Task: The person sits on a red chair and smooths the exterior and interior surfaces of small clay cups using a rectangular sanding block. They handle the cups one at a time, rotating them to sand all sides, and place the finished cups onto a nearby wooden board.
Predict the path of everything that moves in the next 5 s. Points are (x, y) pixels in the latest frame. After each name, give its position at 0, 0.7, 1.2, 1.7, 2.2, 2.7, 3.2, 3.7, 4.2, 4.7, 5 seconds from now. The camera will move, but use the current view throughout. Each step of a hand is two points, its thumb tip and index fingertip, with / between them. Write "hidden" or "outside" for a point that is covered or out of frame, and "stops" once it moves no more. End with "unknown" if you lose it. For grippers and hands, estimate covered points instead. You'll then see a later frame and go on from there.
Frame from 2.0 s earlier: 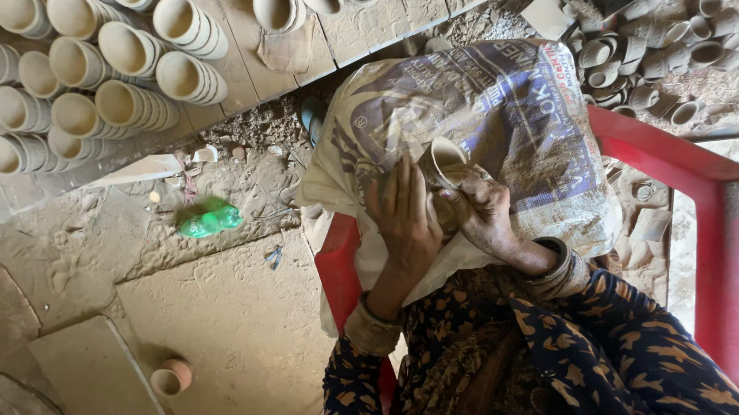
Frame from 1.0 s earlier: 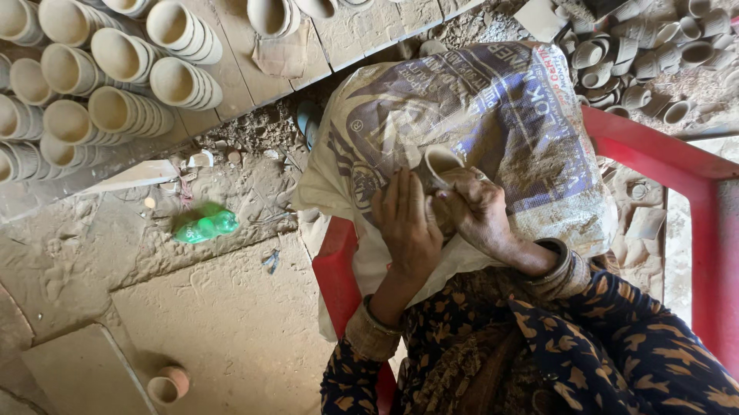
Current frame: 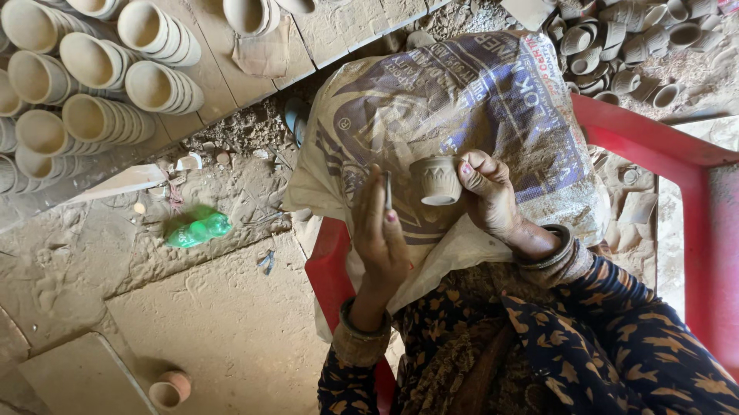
small clay cup: (436, 180) (445, 177) (452, 185) (450, 198) (455, 189) (459, 193) (453, 201) (454, 190) (465, 194) (485, 191) (497, 232)
grey rectangular sandpaper piece: (387, 194) (408, 194) (410, 198) (399, 185) (406, 180) (405, 182) (396, 188) (354, 212) (411, 175) (382, 188) (386, 190)
left hand: (385, 214)/(378, 177) (432, 215)/(435, 192) (444, 215)/(441, 187) (443, 218)/(445, 193) (444, 222)/(449, 197) (452, 222)/(454, 200) (394, 200)/(395, 170) (395, 213)/(384, 190) (424, 204)/(421, 169) (380, 210)/(373, 178) (378, 209)/(373, 180)
right hand: (465, 164)/(460, 171) (469, 144)/(458, 173) (469, 149)/(463, 181) (458, 154)/(453, 183) (461, 153)/(457, 188) (462, 149)/(462, 186) (461, 153)/(455, 187) (468, 151)/(464, 185) (466, 152)/(458, 181) (491, 159)/(493, 189) (514, 173)/(510, 204)

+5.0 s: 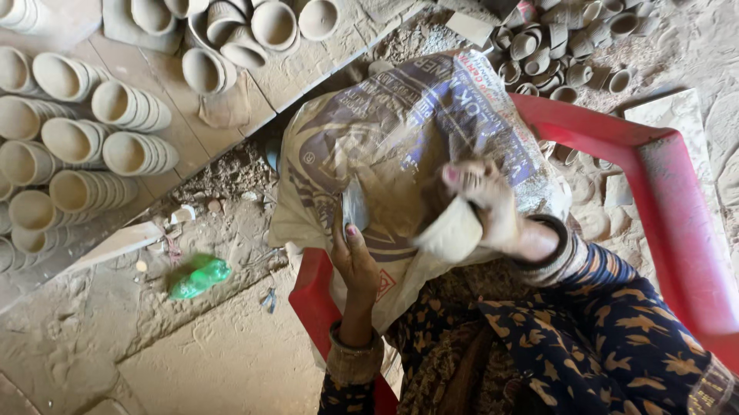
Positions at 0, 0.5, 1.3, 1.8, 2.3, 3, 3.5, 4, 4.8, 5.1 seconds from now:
small clay cup: (450, 231) (420, 190) (381, 195) (388, 187) (394, 180) (388, 202) (396, 206) (394, 201) (411, 182) (412, 185)
grey rectangular sandpaper piece: (354, 207) (361, 209) (358, 213) (334, 220) (349, 222) (364, 217) (345, 218) (368, 210) (354, 215) (359, 213)
left hand: (349, 227)/(342, 200) (348, 232)/(353, 208) (349, 227)/(352, 205) (392, 228)/(373, 199) (392, 215)/(372, 186) (335, 205)/(347, 187) (390, 213)/(373, 186) (345, 208)/(354, 206) (420, 215)/(403, 189) (412, 208)/(395, 181)
right hand: (453, 173)/(458, 202) (437, 135)/(425, 165) (403, 215)/(392, 201) (405, 208)/(392, 198) (404, 203)/(393, 189) (407, 219)/(395, 208) (404, 215)/(392, 209) (407, 224)/(397, 208) (424, 203)/(413, 190) (423, 204)/(414, 188)

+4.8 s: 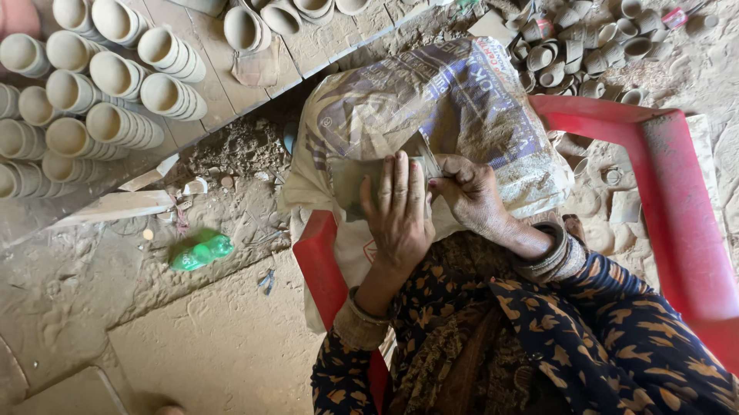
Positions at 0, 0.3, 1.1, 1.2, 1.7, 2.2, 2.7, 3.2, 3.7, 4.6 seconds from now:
small clay cup: (420, 160) (421, 164) (427, 155) (414, 165) (422, 166) (426, 162) (430, 155) (419, 181) (422, 175) (412, 173)
grey rectangular sandpaper piece: (364, 186) (368, 186) (380, 174) (391, 188) (378, 189) (385, 188) (382, 192) (392, 190) (380, 186) (394, 187)
left hand: (426, 192)/(412, 164) (420, 186)/(405, 158) (409, 175)/(402, 154) (388, 168)/(395, 146) (364, 202)/(366, 168) (418, 209)/(410, 172) (440, 193)/(429, 161) (368, 193)/(381, 162) (423, 198)/(419, 160) (374, 177)/(392, 154)
right hand: (431, 182)/(422, 168) (430, 184)/(423, 167) (434, 177)/(426, 163) (432, 186)/(423, 169) (450, 165)/(430, 153) (447, 179)/(434, 162) (444, 183)/(436, 165) (430, 206)/(421, 186) stops

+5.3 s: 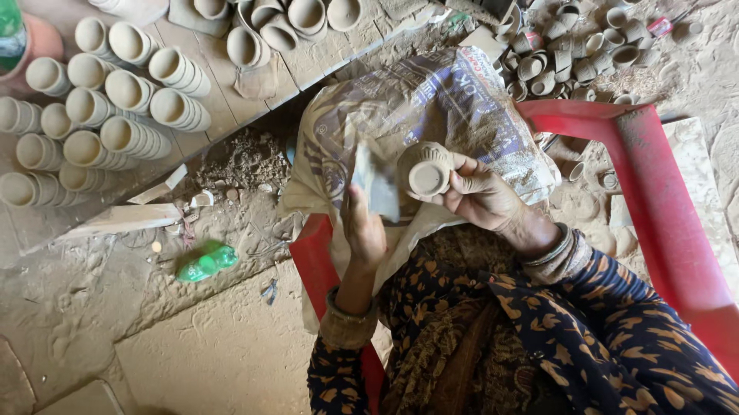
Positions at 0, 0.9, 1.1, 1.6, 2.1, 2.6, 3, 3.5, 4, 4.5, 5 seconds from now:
small clay cup: (426, 171) (412, 165) (424, 166) (481, 139) hidden hidden hidden hidden hidden (475, 170) hidden
grey rectangular sandpaper piece: (376, 182) (414, 192) (423, 198) (406, 164) (416, 155) (444, 140) (467, 151) (454, 152) (435, 160) (475, 196) (453, 171)
left hand: (354, 187)/(365, 156) (360, 152)/(392, 135) (375, 152)/(403, 132) (376, 147)/(374, 105) (528, 192)/(552, 177) (519, 114)/(502, 74) (484, 73)/(477, 38) (521, 243)/(572, 154) (528, 207)/(543, 214) (465, 121)/(452, 91) (462, 101)/(469, 81)
right hand: (455, 174)/(433, 157) (444, 160)/(433, 145) (455, 153)/(438, 132) (504, 92)/(466, 111) (488, 150)/(481, 136) (496, 115)/(477, 125) (483, 113)/(475, 106) (486, 123)/(480, 106) (527, 97)/(526, 56) (461, 146)/(452, 145) (457, 151)/(454, 150)

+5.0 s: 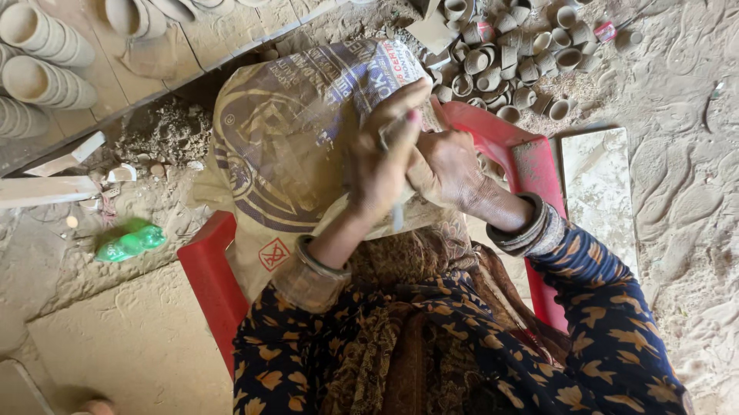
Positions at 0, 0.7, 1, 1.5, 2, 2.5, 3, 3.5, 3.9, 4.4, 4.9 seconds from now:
small clay cup: hidden hidden hidden (390, 189) hidden hidden hidden (395, 189) (407, 179) (422, 166) (437, 151)
grey rectangular sandpaper piece: (395, 184) (402, 188) (397, 161) (374, 203) (368, 170) (367, 183) (361, 179) (385, 210) (363, 174) (364, 178) (380, 171)
left hand: (405, 111)/(414, 87) (395, 120)/(406, 89) (429, 169)/(438, 135) (402, 122)/(424, 103) (412, 163)/(417, 134) (468, 209)/(474, 184) (424, 145)/(423, 105) (388, 117)/(398, 96) (401, 130)/(407, 112) (326, 139)/(352, 125) (425, 180)/(432, 164)
right hand: (406, 158)/(405, 154) (406, 159)/(406, 150) (421, 168)/(417, 156) (390, 188)/(392, 160) (415, 165)/(415, 165) (416, 162)/(412, 161) (422, 164)/(415, 152) (395, 194)/(402, 163) (406, 175)/(401, 156) (415, 175)/(411, 138) (434, 123)/(413, 130)

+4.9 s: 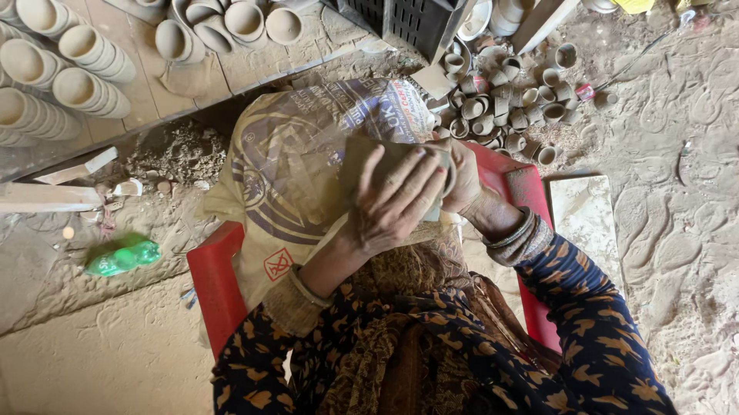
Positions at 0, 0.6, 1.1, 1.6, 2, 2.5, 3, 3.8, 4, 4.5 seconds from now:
small clay cup: (440, 168) (435, 159) (455, 172) (389, 168) (393, 166) (370, 161) (384, 163) (379, 153) (423, 143) (404, 153)
grey rectangular sandpaper piece: (390, 175) (403, 201) (397, 170) (394, 195) (378, 208) (365, 146) (364, 178) (392, 188) (421, 164) (399, 183)
left hand: (430, 186)/(438, 170) (389, 172)/(410, 167) (445, 172)/(448, 138) (410, 195)/(411, 169) (381, 199)/(385, 176) (386, 169)/(388, 154) (390, 187)/(386, 169) (391, 190)/(407, 175) (421, 212)/(436, 179) (425, 188)/(396, 154)
right hand: (438, 143)/(419, 148) (460, 128)/(424, 135) (416, 162)/(418, 145) (396, 145)/(379, 155) (402, 145)/(387, 154) (384, 141)/(373, 158) (374, 141)/(369, 154) (396, 143)/(397, 141) (407, 143)/(411, 135) (418, 140)/(400, 131)

